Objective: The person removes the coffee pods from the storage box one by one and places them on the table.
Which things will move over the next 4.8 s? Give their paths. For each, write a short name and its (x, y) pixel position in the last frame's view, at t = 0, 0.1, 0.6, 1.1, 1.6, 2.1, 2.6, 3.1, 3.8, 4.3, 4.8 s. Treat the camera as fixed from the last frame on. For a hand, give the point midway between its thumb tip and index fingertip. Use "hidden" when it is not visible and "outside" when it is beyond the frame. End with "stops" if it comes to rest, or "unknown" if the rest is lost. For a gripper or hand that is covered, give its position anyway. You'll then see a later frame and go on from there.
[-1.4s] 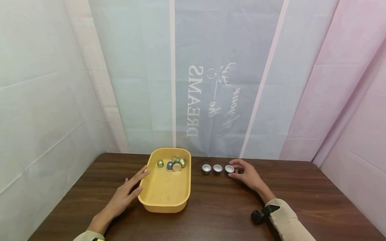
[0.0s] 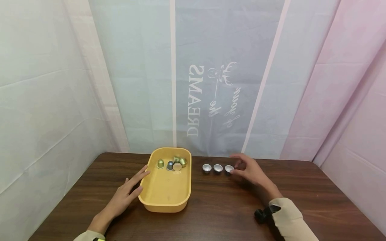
dark coffee pod with silver lid: (177, 167) (177, 167) (177, 167) (177, 167) (177, 167) (177, 167) (177, 166) (173, 168) (173, 171) (170, 176) (170, 179)
right hand: (233, 165) (231, 164) (214, 157) (195, 158) (182, 160) (178, 165) (177, 165) (175, 168) (174, 172) (173, 178) (173, 181)

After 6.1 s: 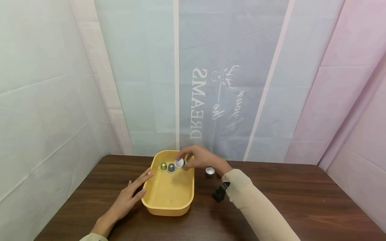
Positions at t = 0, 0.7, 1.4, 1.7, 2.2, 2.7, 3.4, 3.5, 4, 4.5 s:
dark coffee pod with silver lid: (180, 163) (205, 155) (233, 159) (241, 163) (245, 168) (244, 173) stops
right hand: (182, 167) (207, 158) (235, 162) (243, 165) (248, 171) (248, 176) (248, 178) (248, 178) (251, 173) (245, 164)

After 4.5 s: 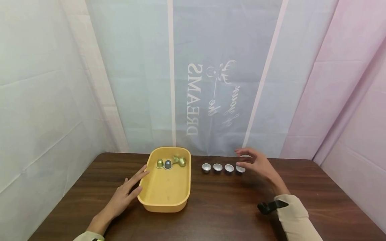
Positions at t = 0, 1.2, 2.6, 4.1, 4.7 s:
blue coffee pod with silver lid: (168, 164) (168, 164) (168, 164) (169, 166) (169, 173)
right hand: (241, 160) (191, 159) (168, 165) (170, 169) (170, 177)

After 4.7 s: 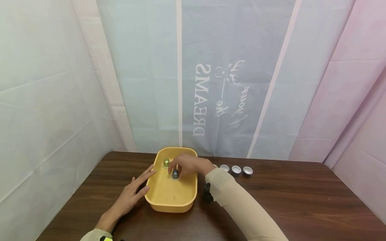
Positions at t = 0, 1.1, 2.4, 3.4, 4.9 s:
blue coffee pod with silver lid: (176, 174) (174, 176) (187, 163) (210, 165) (215, 181)
right hand: (177, 177) (172, 179) (186, 166) (213, 168) (220, 186)

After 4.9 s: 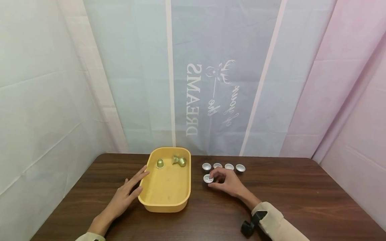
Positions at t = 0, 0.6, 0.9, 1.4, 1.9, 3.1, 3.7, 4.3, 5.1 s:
right hand: (213, 184) (212, 184) (212, 185) (213, 185) (214, 178) (183, 165) (179, 164) (178, 163) (176, 165)

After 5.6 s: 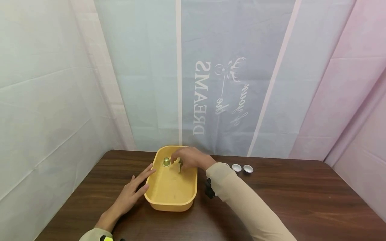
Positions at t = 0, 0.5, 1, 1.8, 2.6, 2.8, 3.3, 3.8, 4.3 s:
green coffee pod with silver lid: (179, 165) (180, 169) (180, 171) (178, 167) (194, 167) (201, 170) (215, 175) (226, 177) (229, 180)
right hand: (178, 169) (182, 171) (182, 174) (180, 171) (196, 172) (203, 174) (218, 180) (228, 181) (231, 185)

